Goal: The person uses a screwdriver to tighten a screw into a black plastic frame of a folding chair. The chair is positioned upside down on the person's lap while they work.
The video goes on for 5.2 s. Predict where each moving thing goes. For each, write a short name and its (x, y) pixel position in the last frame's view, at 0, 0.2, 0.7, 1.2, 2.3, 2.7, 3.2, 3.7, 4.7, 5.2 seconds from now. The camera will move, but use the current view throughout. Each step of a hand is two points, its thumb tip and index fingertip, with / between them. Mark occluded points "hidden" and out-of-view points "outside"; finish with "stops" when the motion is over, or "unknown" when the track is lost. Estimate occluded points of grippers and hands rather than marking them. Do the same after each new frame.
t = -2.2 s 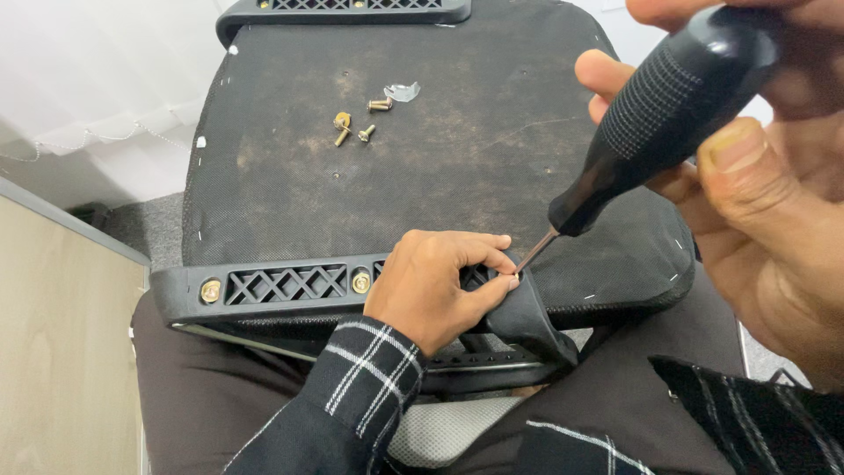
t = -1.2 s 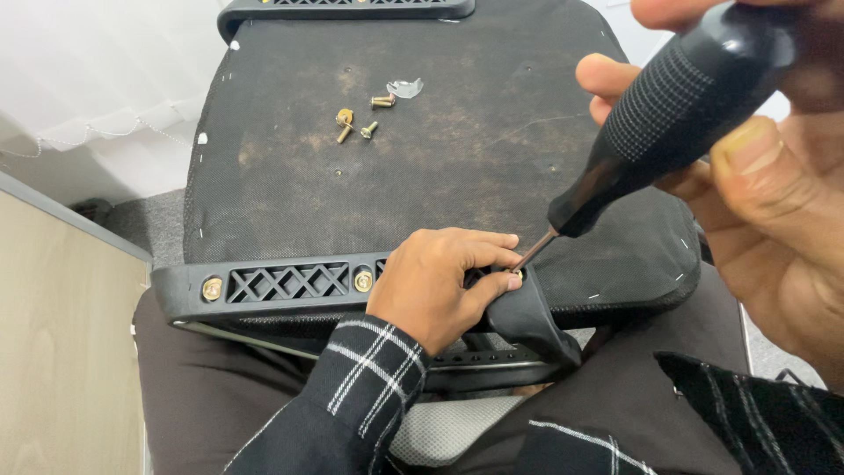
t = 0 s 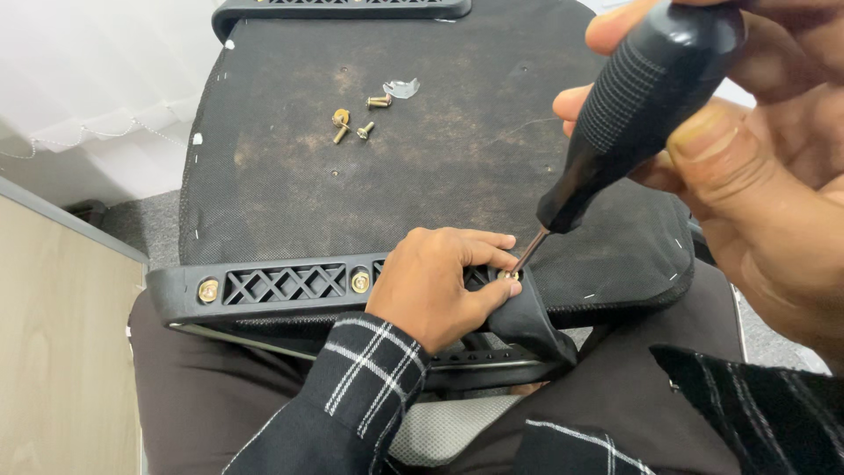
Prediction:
black-handled screwdriver: (622, 121) (623, 123) (597, 119) (573, 140) (589, 133) (590, 130) (599, 122) (600, 119) (610, 124) (635, 110)
left hand: (509, 289)/(505, 272) (520, 294)/(509, 261) (536, 317)/(501, 240) (537, 316)/(510, 252) (522, 283)/(510, 276) (519, 283)/(512, 279) (519, 281)/(514, 274) (517, 279)/(509, 272) stops
right hand: (676, 127)/(644, 25) (646, 141)/(642, 35) (599, 147)/(633, 0) (577, 177)/(591, 44) (611, 173)/(622, 61) (596, 166)/(625, 55) (614, 158)/(642, 38) (585, 156)/(642, 44) (617, 166)/(618, 4) (611, 138)/outside

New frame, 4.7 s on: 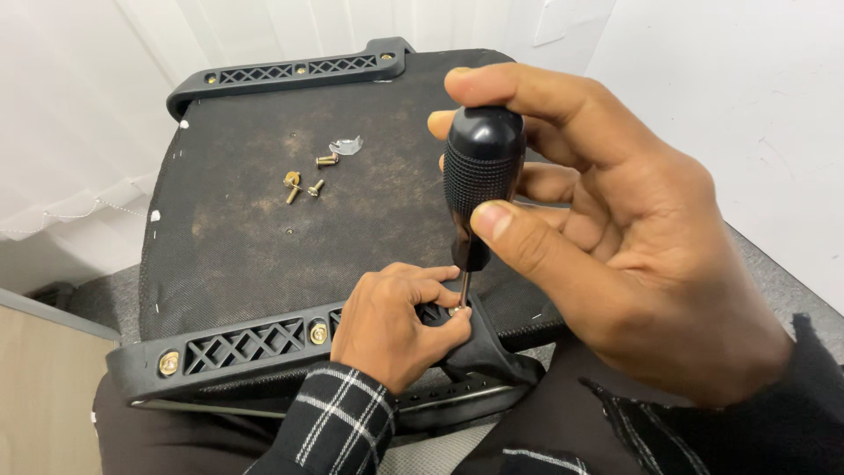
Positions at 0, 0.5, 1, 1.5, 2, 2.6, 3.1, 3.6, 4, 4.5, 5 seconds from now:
black-handled screwdriver: (480, 185) (503, 169) (522, 170) (517, 172) (528, 181) (545, 183) (527, 168) (488, 169) (512, 158) (502, 169) (495, 174)
left hand: (465, 312)/(455, 308) (466, 313)/(456, 306) (463, 312)/(460, 309) (462, 315)/(454, 304) (462, 317)/(453, 301) (459, 310)/(454, 301) (463, 312)/(458, 296) (462, 314)/(455, 301) (461, 311)/(455, 300) (462, 315)/(455, 288) (493, 370)/(443, 279)
right hand: (490, 218)/(469, 92) (490, 192)/(508, 72) (489, 192)/(536, 64) (525, 190)/(547, 65) (549, 194)/(562, 84) (530, 207)/(601, 121) (535, 166)/(566, 78) (454, 191)/(477, 74) (470, 174)/(518, 69) (482, 177)/(517, 97) (516, 181)/(524, 96)

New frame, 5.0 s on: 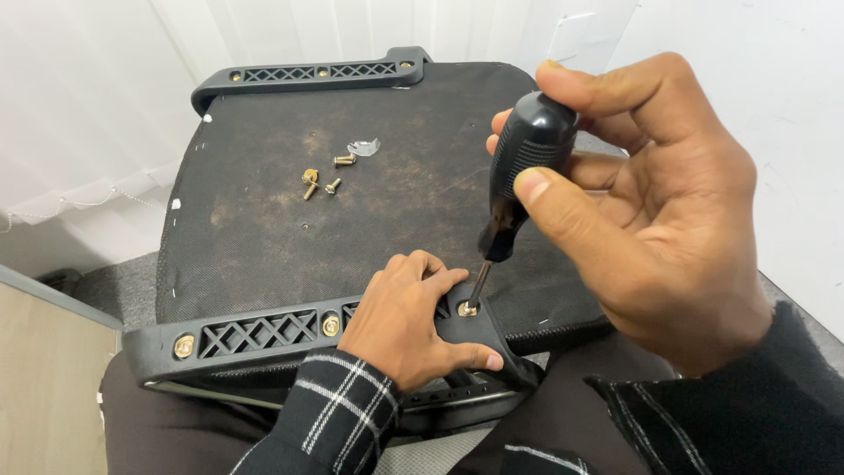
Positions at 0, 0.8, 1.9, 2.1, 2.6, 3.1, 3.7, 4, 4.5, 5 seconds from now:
black-handled screwdriver: (521, 172) (537, 175) (506, 176) (506, 175) (519, 177) (522, 181) (509, 181) (524, 178) (553, 175) (536, 170)
left hand: (501, 370)/(454, 279) (498, 364)/(453, 279) (499, 361)/(452, 277) (498, 362)/(454, 276) (498, 362)/(459, 273) (499, 362)/(457, 274) (502, 363)/(462, 273) (495, 354)/(461, 275) (475, 309)/(464, 298) (472, 311)/(462, 304)
right hand: (541, 178)/(554, 98) (539, 178)/(596, 115) (502, 202)/(537, 93) (498, 199)/(517, 103) (485, 189)/(529, 94) (543, 202)/(546, 97) (481, 195)/(518, 115) (530, 193)/(547, 98) (583, 191)/(585, 84) (557, 187)/(557, 82)

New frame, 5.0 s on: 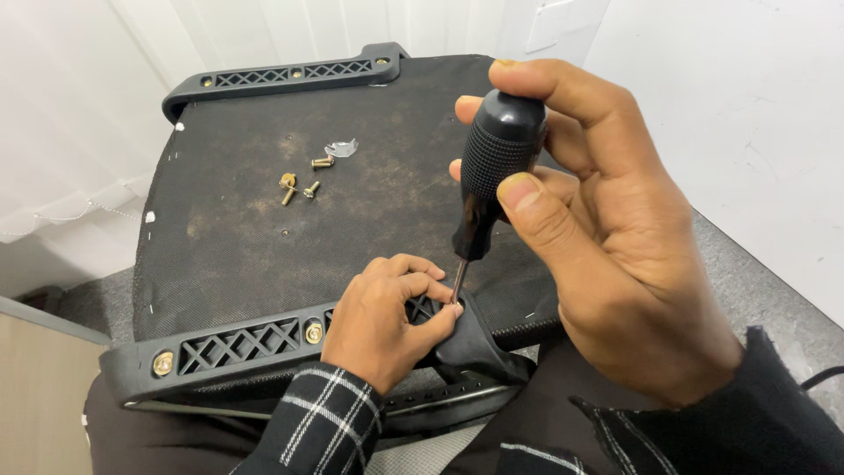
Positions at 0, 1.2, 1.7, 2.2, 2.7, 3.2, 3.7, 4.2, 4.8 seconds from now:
black-handled screwdriver: (494, 172) (499, 170) (508, 164) (507, 167) (487, 181) (469, 177) (477, 173) (529, 163) (506, 161)
right hand: (516, 188)/(510, 80) (512, 182)/(521, 73) (505, 175)/(533, 73) (482, 188)/(551, 95) (514, 201)/(526, 106) (459, 200)/(516, 90) (472, 194)/(493, 99) (500, 172)/(571, 89) (481, 183)/(537, 82)

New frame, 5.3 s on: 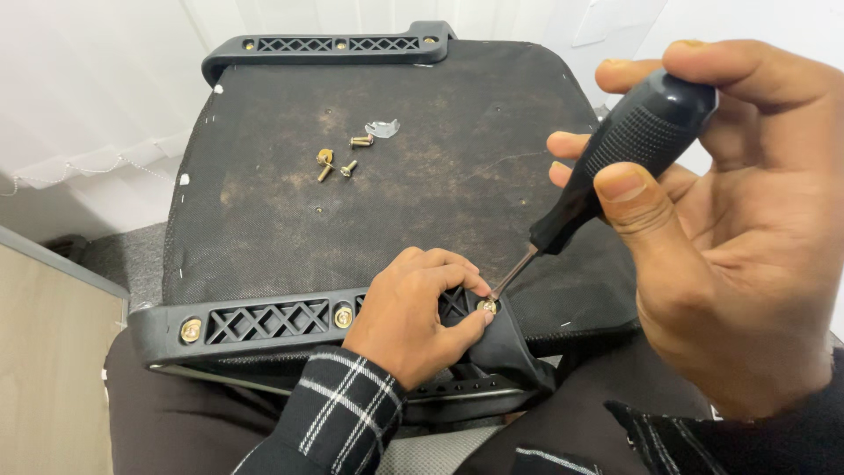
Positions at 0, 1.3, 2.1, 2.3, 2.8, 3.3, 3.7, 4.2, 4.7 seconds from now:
black-handled screwdriver: (616, 161) (602, 175) (569, 169) (570, 171) (573, 169) (562, 169) (572, 158) (563, 156) (574, 151)
right hand: (597, 166)/(685, 58) (615, 195)/(662, 100) (529, 183)/(621, 73) (542, 189)/(617, 74) (566, 180)/(627, 77) (551, 185)/(600, 67) (540, 178)/(620, 78) (523, 176)/(619, 69) (561, 182)/(609, 57)

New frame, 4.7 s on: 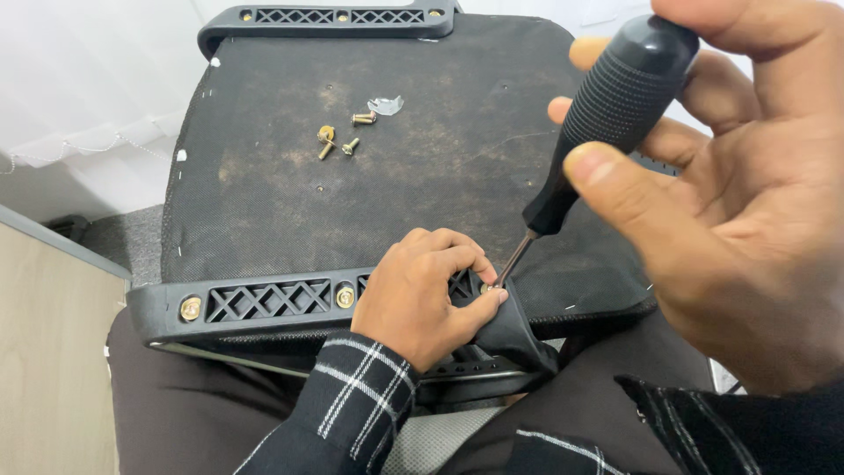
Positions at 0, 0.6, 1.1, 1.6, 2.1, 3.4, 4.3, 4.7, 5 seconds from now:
black-handled screwdriver: (604, 125) (615, 128) (596, 137) (637, 119) (628, 124) (604, 131) (599, 124) (598, 134) (588, 129)
left hand: (496, 297)/(479, 285) (505, 309)/(482, 276) (505, 310)/(481, 269) (496, 297)/(485, 281) (497, 300)/(483, 279) (498, 301)/(485, 279) (502, 308)/(484, 275) (518, 339)/(484, 255) (516, 335)/(484, 259)
right hand: (587, 160)/(650, 20) (527, 156)/(573, 22) (576, 167)/(652, 61) (610, 139)/(600, 145) (595, 148)/(603, 176) (615, 155)/(608, 84) (575, 139)/(593, 75) (546, 120)/(575, 23) (606, 158)/(637, 55)

